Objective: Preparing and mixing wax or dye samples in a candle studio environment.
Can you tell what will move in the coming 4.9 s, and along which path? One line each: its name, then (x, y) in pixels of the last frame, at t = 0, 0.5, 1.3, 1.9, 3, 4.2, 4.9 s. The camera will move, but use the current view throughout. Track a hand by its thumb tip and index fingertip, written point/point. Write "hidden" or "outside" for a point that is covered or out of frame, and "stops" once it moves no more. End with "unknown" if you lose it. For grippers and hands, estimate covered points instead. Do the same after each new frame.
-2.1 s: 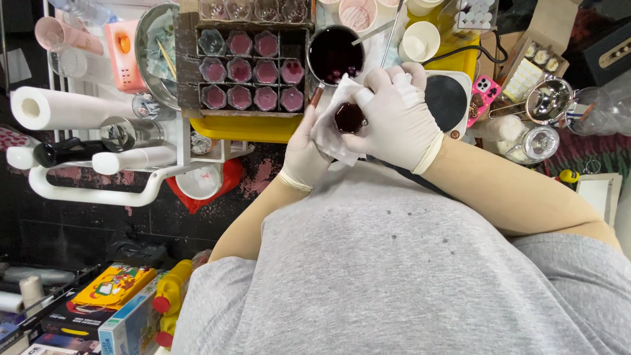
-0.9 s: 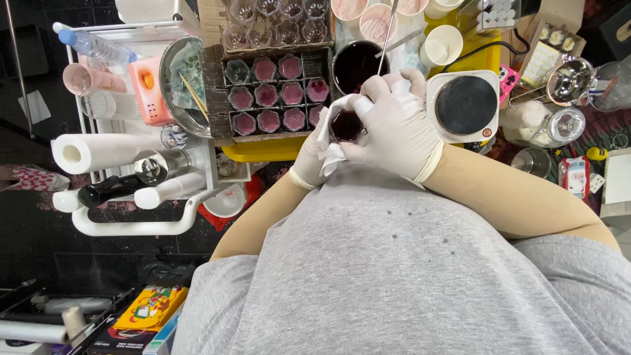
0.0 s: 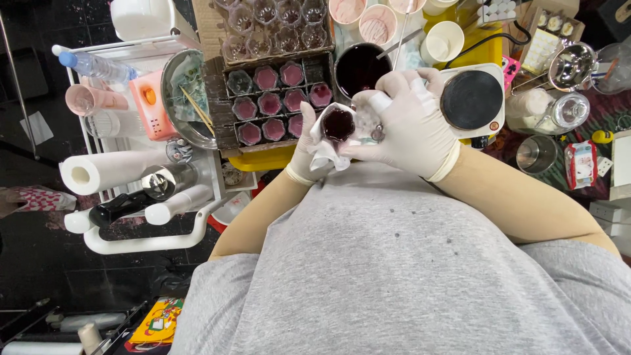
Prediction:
small faceted glass cup: (338, 124) (338, 124) (345, 127) (349, 125) (331, 117) (315, 112) (323, 107)
stained white paper towel: (328, 150) (328, 150) (332, 152) (333, 150) (337, 139) (321, 134) (327, 129)
long thin metal stirring spoon: (400, 41) (399, 50) (386, 51) (389, 52) (397, 58) (382, 63) (396, 66)
left hand: (299, 102)/(354, 108) (306, 109)/(357, 108) (330, 118)/(351, 115) (333, 122)/(354, 100) (317, 114)/(330, 104) (302, 109)/(312, 97) (311, 105)/(323, 94)
right hand: (345, 157)/(358, 102) (346, 153)/(355, 106) (342, 149)/(349, 114) (345, 144)/(347, 111) (356, 157)/(361, 117) (337, 142)/(338, 105) (343, 130)/(344, 102)

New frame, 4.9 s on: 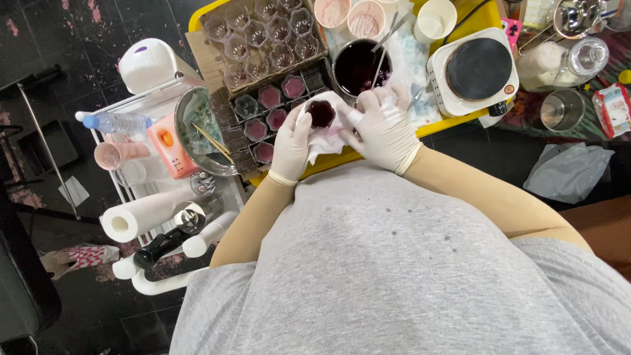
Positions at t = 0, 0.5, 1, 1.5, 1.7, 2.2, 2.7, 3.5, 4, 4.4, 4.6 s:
small faceted glass cup: (320, 114) (318, 108) (320, 113) (317, 113) (317, 113) (324, 111) (329, 112) (327, 107) (333, 96) (339, 89) (339, 85)
stained white paper towel: (328, 134) (330, 124) (332, 129) (330, 127) (330, 127) (337, 124) (344, 125) (343, 119) (343, 115) (325, 101) (330, 90)
long thin metal stirring spoon: (381, 59) (441, 45) (400, 55) (359, 72) (358, 72) (374, 72) (423, 48) (433, 40) stops
left hand: (307, 115)/(317, 102) (306, 109)/(313, 96) (308, 116)/(311, 101) (306, 117)/(309, 103) (305, 117)/(309, 103) (313, 115)/(316, 101) (322, 119)/(321, 105) (321, 114)/(319, 101) (325, 102)/(324, 87) (333, 87)/(323, 83) (344, 83)/(324, 79)
right hand: (343, 132)/(337, 105) (378, 125)/(379, 101) (366, 131)/(359, 115) (360, 145)/(351, 139) (364, 141)/(356, 141) (382, 127)/(360, 134) (408, 119)/(395, 118) (420, 129)/(413, 121) stops

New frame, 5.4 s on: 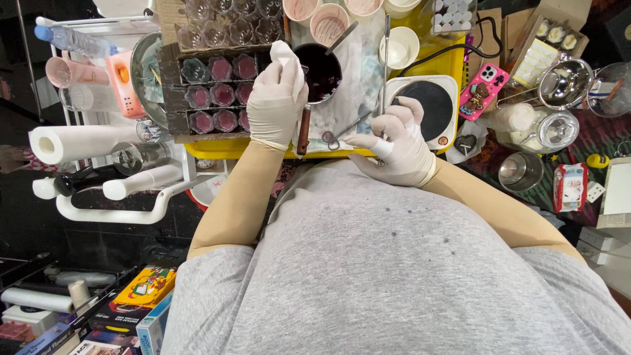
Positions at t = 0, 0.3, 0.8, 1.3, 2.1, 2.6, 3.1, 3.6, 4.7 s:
small faceted glass cup: (303, 74) (305, 73) (306, 73) (309, 67) (309, 72) (285, 59) (305, 87) (335, 86) (336, 62)
stained white paper towel: (286, 59) (291, 54) (291, 54) (301, 51) (297, 59) (286, 89) (250, 123) (244, 108) (106, 138)
long thin metal stirring spoon: (385, 77) (383, 78) (381, 80) (356, 116) (350, 113) (375, 45) (329, 15) (357, 9) outside
left hand: (303, 87)/(293, 61) (302, 88)/(296, 60) (301, 87)/(298, 63) (301, 88)/(298, 55) (300, 88)/(302, 63) (273, 64)/(264, 41) (297, 91)/(290, 68) (294, 92)/(299, 72) (192, 98)/(228, 108)
right hand: (352, 154)/(346, 143) (351, 154)/(345, 146) (352, 155)/(346, 147) (374, 143)/(371, 138) (361, 139)/(358, 135) (352, 109)/(351, 87) (309, 102)/(302, 65) (327, 102)/(334, 68) (340, 81)/(344, 48)

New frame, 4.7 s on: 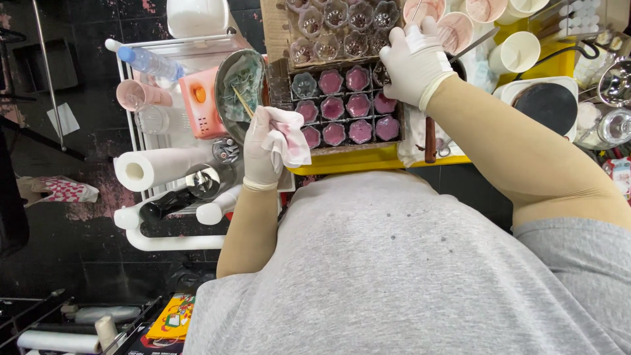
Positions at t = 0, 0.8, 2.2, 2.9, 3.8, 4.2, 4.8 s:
small faceted glass cup: (383, 74) (356, 90) stops
stained white paper towel: (288, 136) (406, 139) (453, 192) (500, 214) stops
long thin metal stirring spoon: (416, 14) (458, 55) (494, 134) (468, 113) (466, 129) (488, 132) (452, 151)
left hand: (257, 110)/(288, 118) (357, 127)/(360, 125) (350, 180)/(360, 174) (368, 187)/(361, 172) (383, 166)/(384, 158) stops
right hand: (389, 91)/(394, 61) (391, 124)/(385, 118) (476, 179)/(472, 168) (454, 165)/(444, 155) (501, 131)/(496, 125) (522, 138)/(520, 128) (463, 182)/(457, 179)

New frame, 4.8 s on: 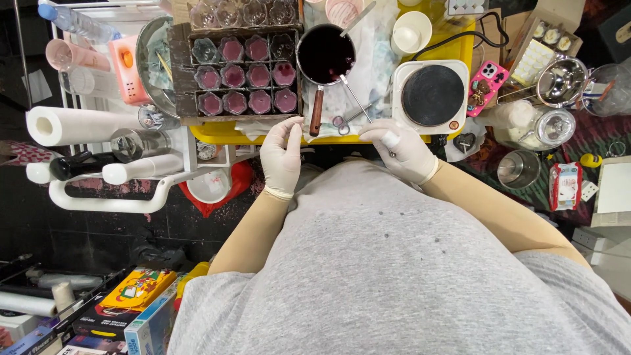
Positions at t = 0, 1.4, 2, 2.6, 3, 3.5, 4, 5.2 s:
long thin metal stirring spoon: (363, 110) (367, 68) (349, 60) (338, 61) (324, 76) (332, 66) (340, 88) (367, 85)
left hand: (298, 127)/(301, 121) (291, 128)/(294, 120) (267, 116)/(272, 109) (258, 109)/(263, 102) (260, 111)/(265, 104) (262, 110)/(267, 104) (269, 113)/(274, 105) (270, 115)/(275, 108)
right hand: (375, 144)/(365, 139) (390, 81)/(397, 69) (363, 60)/(368, 53) (345, 66)/(349, 60) (332, 73)/(335, 70) (353, 71)/(354, 56) (360, 109)/(352, 100) (410, 89)/(403, 81)

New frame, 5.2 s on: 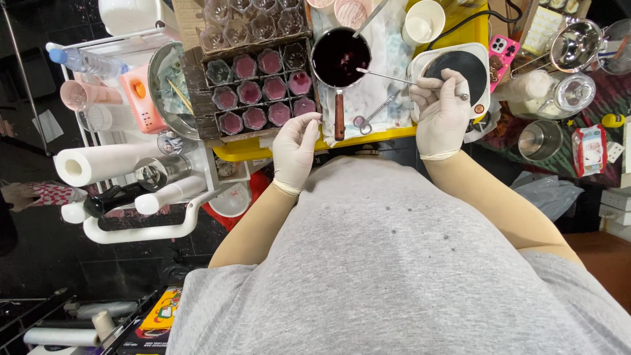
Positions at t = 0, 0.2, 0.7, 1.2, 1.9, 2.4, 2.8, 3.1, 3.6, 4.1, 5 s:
long thin metal stirring spoon: (406, 82) (409, 88) (418, 83) (407, 75) (403, 87) (388, 95) (384, 104) (390, 108) (412, 80) (415, 89) (437, 7)
left hand: (315, 124)/(318, 117) (315, 126)/(319, 117) (300, 125)/(302, 118) (298, 130)/(301, 123) (311, 143)/(303, 133) (307, 139)/(303, 134) (306, 139)/(301, 134) (305, 137)/(300, 133) (304, 137)/(300, 132) (305, 135)/(301, 132) (301, 133)/(298, 127)
right hand: (454, 79)/(444, 72) (452, 86)/(447, 78) (469, 77)/(457, 70) (462, 95)/(443, 82) (449, 101)/(440, 95) (398, 139)/(392, 131) (400, 150)/(386, 141) (411, 151)/(398, 142) (474, 74)/(456, 73) (475, 84)/(456, 82) outside

